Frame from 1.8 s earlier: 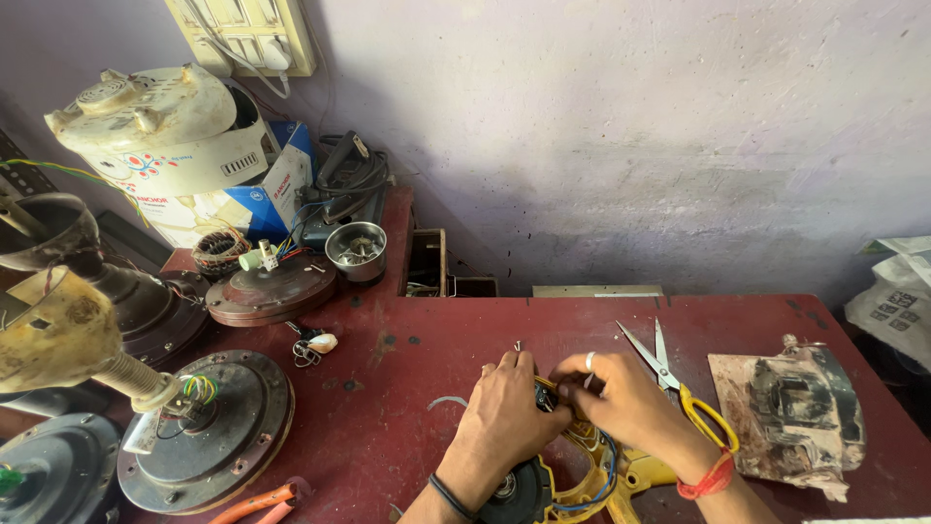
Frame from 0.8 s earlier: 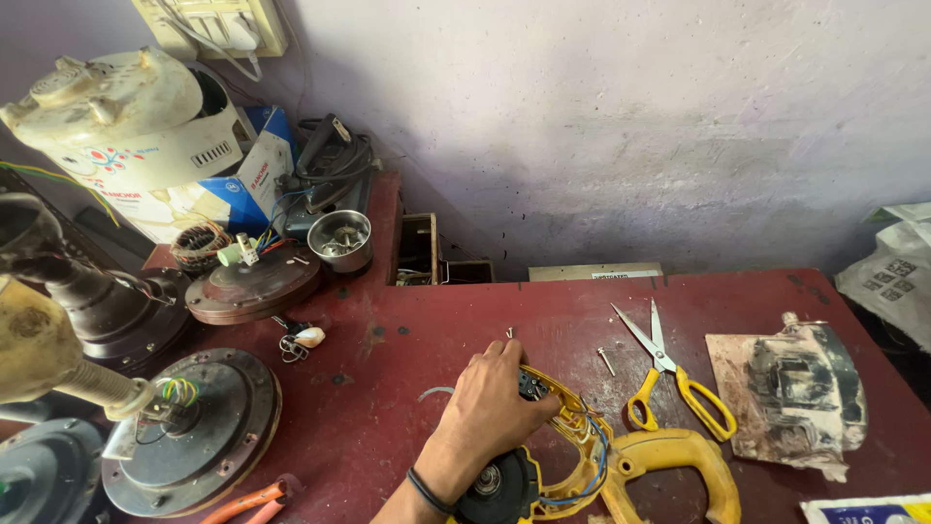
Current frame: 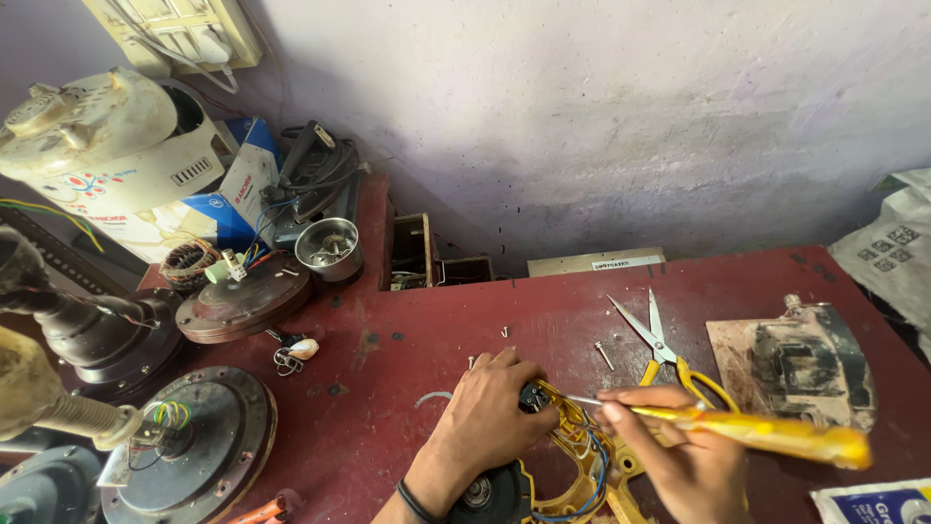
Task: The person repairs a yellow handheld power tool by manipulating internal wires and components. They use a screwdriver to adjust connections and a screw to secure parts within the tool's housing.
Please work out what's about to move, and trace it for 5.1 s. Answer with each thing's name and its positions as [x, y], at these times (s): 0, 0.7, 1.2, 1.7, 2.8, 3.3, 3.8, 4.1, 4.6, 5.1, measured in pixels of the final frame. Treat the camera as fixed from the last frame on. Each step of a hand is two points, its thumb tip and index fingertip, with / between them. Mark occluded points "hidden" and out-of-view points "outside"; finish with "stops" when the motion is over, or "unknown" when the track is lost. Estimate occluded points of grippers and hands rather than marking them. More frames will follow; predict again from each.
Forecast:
yellow power tool body with exposed wires: [524, 463] [521, 465] [521, 467] [522, 467] [526, 497] [492, 463] [500, 461] [475, 450] [526, 488] [594, 479]
yellow-handled screwdriver: [727, 426] [690, 431] [676, 453] [685, 432] [683, 475] [668, 496] outside [521, 523] outside [713, 453]
left hand: [548, 413]/[537, 389] [546, 414]/[538, 388] [544, 415]/[538, 389] [546, 413]/[537, 377] [538, 483]/[506, 416] [522, 393]/[508, 379] [522, 385]/[515, 394] [477, 375]/[473, 389] [476, 388]/[497, 384] [518, 412]/[541, 400]
right hand: [623, 421]/[623, 406] [592, 416]/[595, 409] [584, 418]/[593, 411] [588, 414]/[597, 408] [626, 443]/[641, 444] [633, 449]/[618, 449] [531, 506]/[531, 486] [500, 517]/[502, 467] outside/[579, 451] [652, 522]/[626, 416]

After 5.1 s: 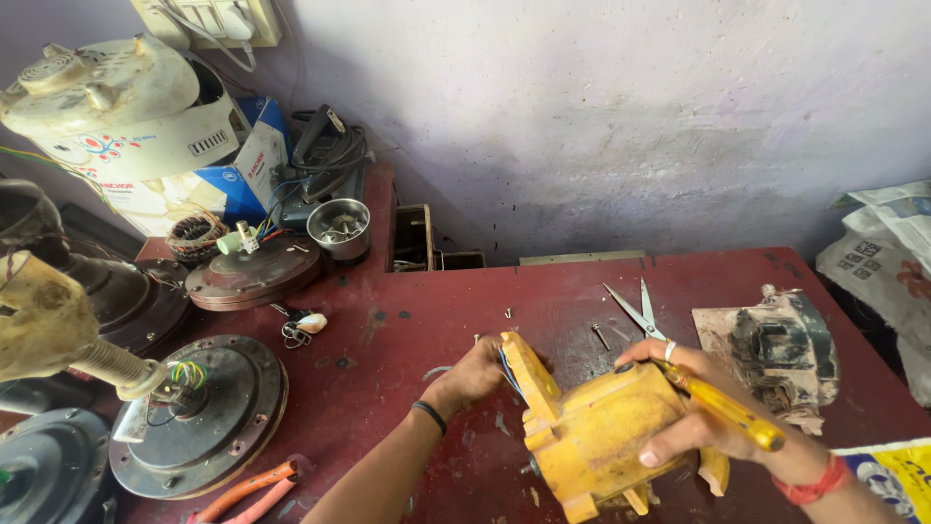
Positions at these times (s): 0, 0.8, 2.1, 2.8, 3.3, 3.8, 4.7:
yellow power tool body with exposed wires: [594, 429] [518, 360] [491, 398] [494, 391] [526, 393] [513, 396] [515, 396]
yellow-handled screwdriver: [704, 394] [659, 415] [569, 433] [620, 376] [640, 323] [638, 404] [634, 392]
left hand: [523, 374]/[545, 363] [468, 298]/[491, 285] [465, 334]/[481, 334] [450, 301]/[449, 320] [521, 295]/[513, 295] [556, 327]/[570, 327] [561, 379]/[552, 305]
right hand: [651, 452]/[627, 369] [603, 398]/[572, 371] [556, 412]/[545, 398] [586, 351]/[591, 350] [594, 300]/[609, 298] [614, 366]/[631, 367] [593, 356]/[605, 353]

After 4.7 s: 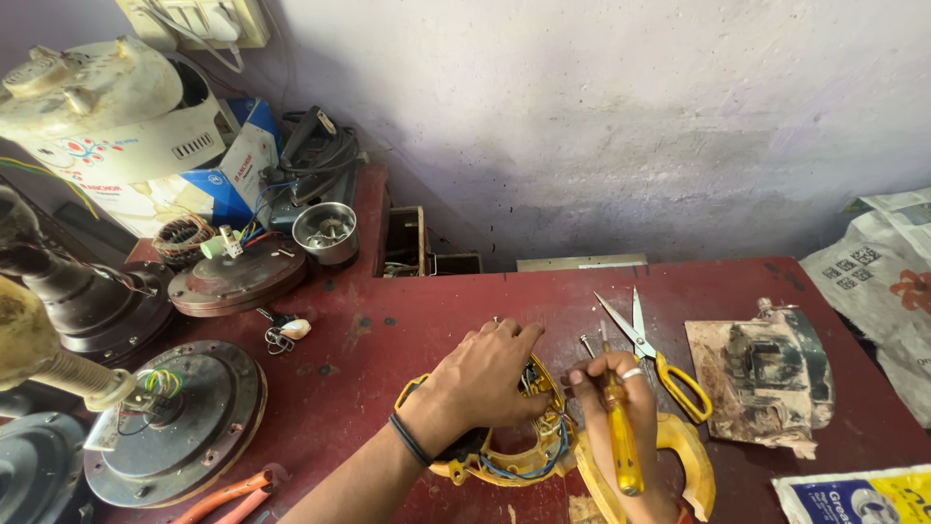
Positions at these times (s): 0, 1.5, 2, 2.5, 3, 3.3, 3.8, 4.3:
yellow-handled screwdriver: [618, 415] [576, 396] [581, 390] [562, 378] [584, 352] [646, 291] [599, 315] [583, 310]
left hand: [541, 401]/[534, 324] [540, 398]/[519, 330] [538, 393]/[519, 330] [538, 392]/[523, 333] [542, 391]/[521, 328] [544, 392]/[522, 331] [541, 394]/[531, 345] [542, 394]/[533, 347]
right hand: [577, 376]/[589, 373] [559, 383]/[557, 365] [558, 376]/[559, 364] [550, 359]/[548, 338] [559, 339]/[555, 328] [595, 303]/[581, 310] [555, 342]/[563, 349] [543, 342]/[563, 352]

